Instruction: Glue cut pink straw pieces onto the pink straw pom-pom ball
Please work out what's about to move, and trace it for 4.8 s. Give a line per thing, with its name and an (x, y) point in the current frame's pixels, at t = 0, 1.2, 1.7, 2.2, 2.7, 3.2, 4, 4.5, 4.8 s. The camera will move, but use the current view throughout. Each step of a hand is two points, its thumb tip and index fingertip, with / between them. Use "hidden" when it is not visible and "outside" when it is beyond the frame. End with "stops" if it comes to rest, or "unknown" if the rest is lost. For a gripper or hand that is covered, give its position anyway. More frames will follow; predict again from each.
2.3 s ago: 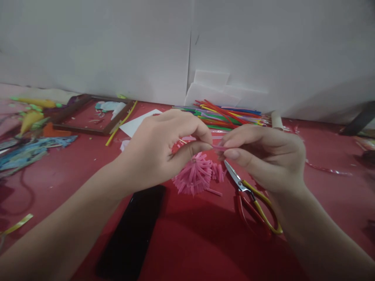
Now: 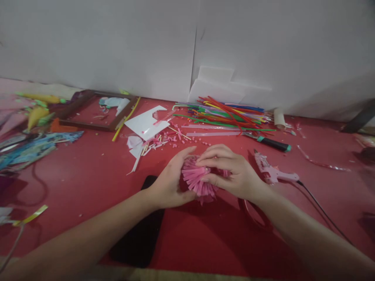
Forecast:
pink tiered straw pom-pom craft: (197, 177) (201, 166) (202, 167) (202, 167) (202, 168) (196, 168) (192, 167) (191, 179) (200, 173)
left hand: (200, 193)/(195, 148) (211, 160)/(208, 145) (210, 160)/(205, 138) (210, 159)/(204, 139) (211, 160)/(205, 139) (187, 155)/(197, 128) (182, 155)/(180, 143) (177, 160)/(185, 146) (172, 154)/(186, 145)
right hand: (201, 179)/(195, 168) (214, 185)/(203, 184) (212, 185)/(204, 185) (208, 183)/(207, 182) (213, 180)/(211, 182) (237, 174)/(232, 170) (223, 183)/(220, 165) (208, 185)/(211, 171) (215, 182)/(217, 169)

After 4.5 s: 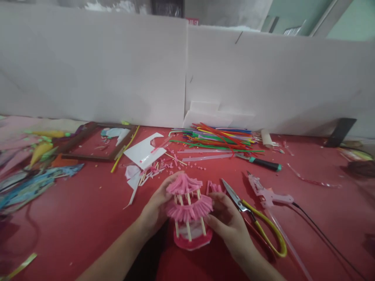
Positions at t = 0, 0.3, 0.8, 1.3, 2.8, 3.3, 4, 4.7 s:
pink tiered straw pom-pom craft: (189, 211) (197, 203) (196, 205) (185, 190) (192, 203) (192, 203) (192, 203) (191, 198)
short curved pink straw piece: (207, 232) (207, 232) (207, 232) (207, 232) (212, 178) (212, 174) (208, 182) (200, 210)
left hand: (174, 191)/(183, 175) (170, 186)/(183, 174) (186, 208)/(185, 176) (187, 196)/(176, 171) (204, 171)/(205, 175) (202, 170)/(203, 178) (203, 170)/(201, 182) (197, 211)/(196, 181)
right hand: (206, 216)/(209, 199) (213, 212)/(214, 196) (211, 219)/(215, 206) (208, 233)/(210, 230) (215, 174)/(210, 175) (239, 153)/(234, 170) (212, 180)/(215, 181) (209, 210)/(201, 218)

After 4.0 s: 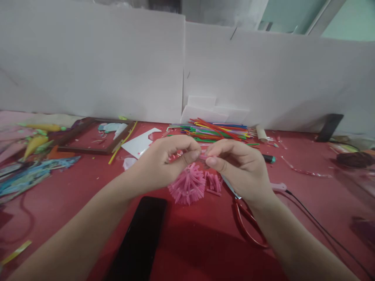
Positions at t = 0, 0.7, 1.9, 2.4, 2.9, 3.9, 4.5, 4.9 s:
pink tiered straw pom-pom craft: (187, 184) (188, 182) (192, 182) (192, 183) (193, 184) (193, 186) (197, 185) (197, 184)
short curved pink straw piece: (203, 156) (198, 188) (208, 177) (225, 149) (211, 192) (202, 195) (204, 195) hidden
left hand: (199, 151)/(197, 163) (194, 196)/(193, 167) (196, 195)/(192, 167) (194, 195)/(190, 170) (195, 198)/(194, 173) (196, 203)/(196, 175) (195, 200)/(200, 191) (195, 197)/(201, 193)
right hand: (207, 157)/(210, 159) (205, 191)/(198, 197) (214, 180)/(213, 182) (232, 150)/(232, 152) (219, 195)/(214, 199) (205, 200)/(200, 200) (209, 201)/(202, 201) (212, 199)/(204, 201)

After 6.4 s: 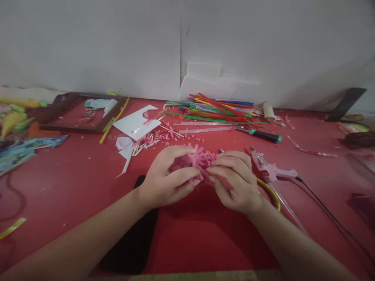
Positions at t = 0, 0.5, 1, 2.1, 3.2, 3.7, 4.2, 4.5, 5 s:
short curved pink straw piece: (204, 173) hidden hidden hidden (204, 223) stops
pink hot glue gun: (270, 169) (270, 169) (270, 169) (270, 169) (270, 169) (289, 159) (266, 173) (237, 191) (239, 195)
left hand: (195, 178)/(198, 173) (194, 177)/(198, 173) (195, 178)/(198, 172) (197, 185)/(198, 167) (193, 178)/(198, 168) (195, 183)/(197, 163) (198, 184)/(193, 154) (198, 184)/(192, 153) (202, 185)/(196, 159)
right hand: (212, 176)/(208, 173) (210, 176)/(205, 177) (209, 179)/(204, 177) (205, 180)/(199, 180) (285, 179)/(278, 168) (282, 164)/(281, 161) unknown

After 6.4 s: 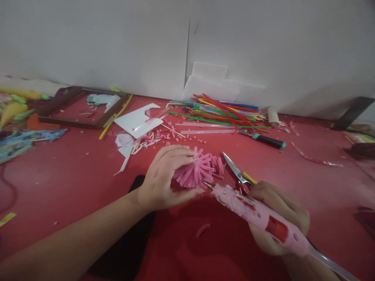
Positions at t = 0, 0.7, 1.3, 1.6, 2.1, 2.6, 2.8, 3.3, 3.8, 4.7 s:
short curved pink straw piece: (203, 229) (203, 229) (203, 229) (198, 229) (182, 194) (184, 198) (191, 204) (191, 216) (197, 210) (209, 177)
pink hot glue gun: (258, 216) (272, 176) (273, 172) stops
left hand: (205, 192)/(197, 163) (202, 189)/(196, 162) (197, 203)/(194, 161) (190, 207)/(187, 164) (187, 192)/(184, 182) (183, 195)/(184, 189) (185, 196)/(184, 197) unknown
right hand: (250, 215)/(249, 208) (273, 185)/(268, 172) (262, 183)/(250, 175) (199, 229)/(199, 229) (196, 187)/(195, 199) (192, 201)/(197, 200) (193, 210)/(199, 202) (194, 220)/(194, 215) (209, 210)/(207, 221) (220, 180)/(214, 181)

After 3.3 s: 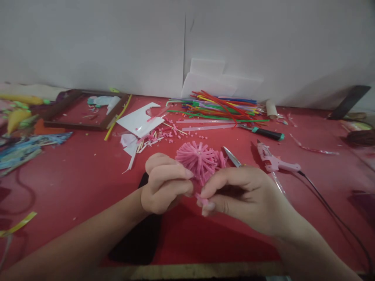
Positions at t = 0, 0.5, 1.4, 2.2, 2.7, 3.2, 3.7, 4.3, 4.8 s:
short curved pink straw piece: (202, 200) (204, 197) (213, 169) (206, 174) (208, 175) (208, 174) hidden hidden hidden
right hand: (203, 205)/(203, 201) (215, 198)/(214, 207) (223, 172)/(218, 172) (214, 177)/(210, 179) (216, 178)/(209, 179) (213, 175)/(211, 176) (215, 174)/(208, 176) (214, 176)/(208, 177) (217, 173)/(212, 176)

